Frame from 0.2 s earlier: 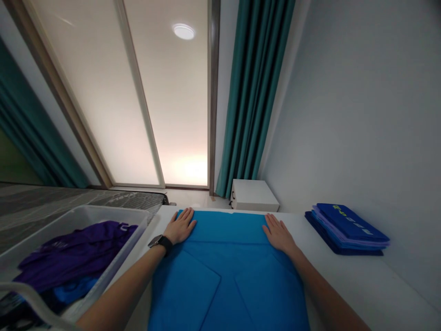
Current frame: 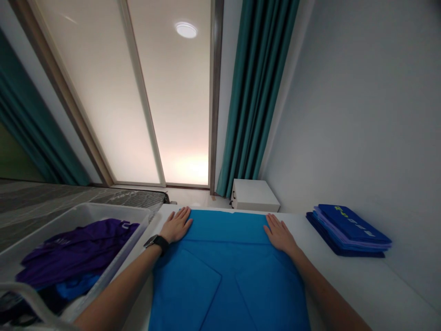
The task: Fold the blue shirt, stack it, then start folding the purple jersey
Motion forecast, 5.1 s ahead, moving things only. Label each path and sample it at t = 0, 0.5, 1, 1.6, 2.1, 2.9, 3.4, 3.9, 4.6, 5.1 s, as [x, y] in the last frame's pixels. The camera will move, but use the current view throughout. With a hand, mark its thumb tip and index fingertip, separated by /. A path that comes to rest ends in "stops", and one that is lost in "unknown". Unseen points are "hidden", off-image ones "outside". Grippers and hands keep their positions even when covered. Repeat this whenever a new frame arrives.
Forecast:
blue shirt: [229, 271] [228, 270] [229, 268] [227, 265] [226, 263] [229, 263] [229, 264] [228, 268] [228, 273] [229, 301]
left hand: [190, 220]/[190, 210] [192, 217]/[191, 207] [182, 208]/[184, 205] [183, 206]/[183, 206] [182, 206]/[183, 206] [185, 209]/[186, 206] [183, 207]/[181, 207] [181, 207]/[179, 206] [175, 205]/[173, 205] [163, 236]/[161, 238]
right hand: [265, 227]/[267, 216] [264, 222]/[264, 213] [271, 217]/[270, 210] [275, 213]/[270, 211] [270, 212]/[269, 213] [269, 214]/[268, 212] [271, 212]/[270, 215] [276, 212]/[272, 211] [281, 212]/[279, 213] [294, 243]/[289, 244]

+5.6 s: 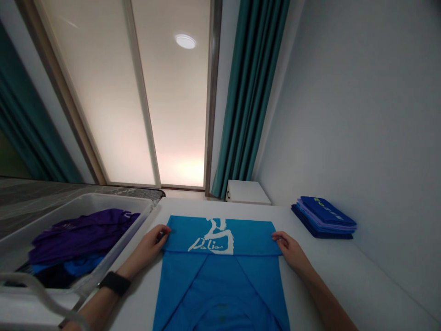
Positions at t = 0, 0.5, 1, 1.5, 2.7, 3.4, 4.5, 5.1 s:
left hand: [170, 236]/[171, 235] [170, 237]/[171, 237] [170, 236]/[171, 236] [163, 226]/[168, 227] [170, 222]/[172, 215] [170, 216]/[174, 215] [172, 217]/[174, 217] [170, 222]/[175, 219]
right hand: [276, 241]/[272, 236] [277, 246]/[270, 240] [277, 245]/[271, 241] [227, 234]/[222, 235] [185, 214]/[186, 219] [171, 242]/[169, 242] [166, 251]/[167, 253] [160, 260]/[156, 252]

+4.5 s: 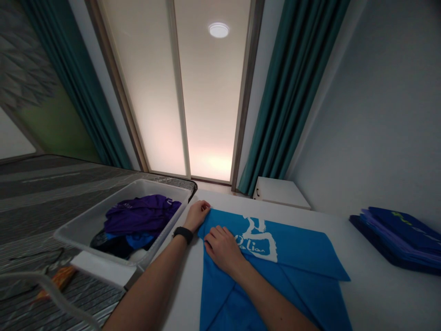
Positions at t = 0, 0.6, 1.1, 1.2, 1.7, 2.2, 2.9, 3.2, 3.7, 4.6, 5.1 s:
left hand: [208, 209]/[210, 208] [207, 213]/[211, 211] [206, 214]/[211, 208] [206, 216]/[212, 210] [207, 220]/[212, 212] [207, 221]/[211, 210] [243, 249]/[242, 228] [239, 244]/[241, 224] [239, 242]/[241, 224] [275, 240]/[273, 224] [225, 223]/[221, 208]
right hand: [206, 242]/[207, 244] [202, 250]/[197, 242] [205, 246]/[200, 243] [205, 246]/[201, 243] [206, 247]/[202, 245] [211, 246]/[208, 231] [269, 244]/[270, 229] [267, 240]/[269, 227] [274, 242]/[274, 227] [290, 245]/[288, 230] [289, 247]/[288, 231]

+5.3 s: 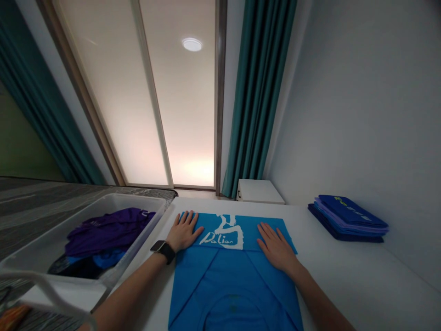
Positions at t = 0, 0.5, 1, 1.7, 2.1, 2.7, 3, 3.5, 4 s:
blue shirt: [235, 270] [230, 270] [227, 264] stops
left hand: [201, 227]/[198, 214] [258, 241]/[256, 224] [299, 252]/[299, 252] [292, 246]/[296, 245] [261, 222]/[264, 221] [267, 228]/[271, 222] [283, 255]/[292, 244] [282, 261]/[290, 249] [281, 260]/[288, 249]
right hand: [257, 240]/[257, 226] [280, 232]/[271, 224] [301, 224]/[294, 220] [303, 223]/[297, 219] [301, 224]/[294, 219] [285, 220]/[281, 217] [279, 219]/[277, 216] [281, 218]/[277, 214] [277, 217]/[275, 218]

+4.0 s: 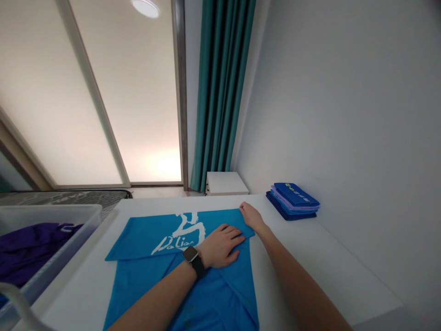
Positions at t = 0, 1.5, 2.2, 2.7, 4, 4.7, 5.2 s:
blue shirt: [183, 269] [184, 270] [191, 276] [191, 277] [189, 275] [191, 275] [193, 274]
left hand: [240, 253]/[247, 240] [240, 251]/[244, 242] [157, 230]/[163, 218] [138, 225]/[142, 216] [171, 238]/[173, 222] [172, 240]/[175, 224] [185, 232]/[187, 218]
right hand: [240, 208]/[238, 210] [240, 221]/[236, 211] [244, 218]/[238, 211] [251, 224]/[246, 221] [218, 232]/[216, 218] [192, 228]/[195, 215] [195, 229]/[195, 215]

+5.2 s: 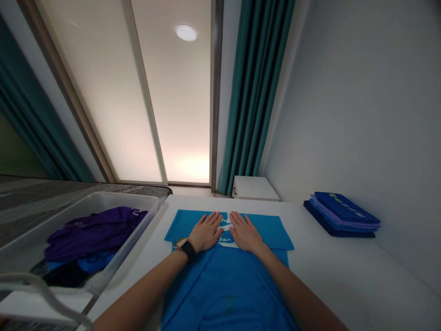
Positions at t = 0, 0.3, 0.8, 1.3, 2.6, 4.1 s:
left hand: [222, 229]/[223, 217] [200, 224]/[198, 212] [201, 225]/[197, 211] [201, 225]/[197, 213] [181, 215]/[184, 211] [179, 214]/[184, 210]
right hand: [231, 228]/[230, 215] [230, 227]/[230, 215] [219, 222]/[220, 210] [215, 224]/[218, 213] [277, 223]/[273, 216] [276, 219]/[272, 217]

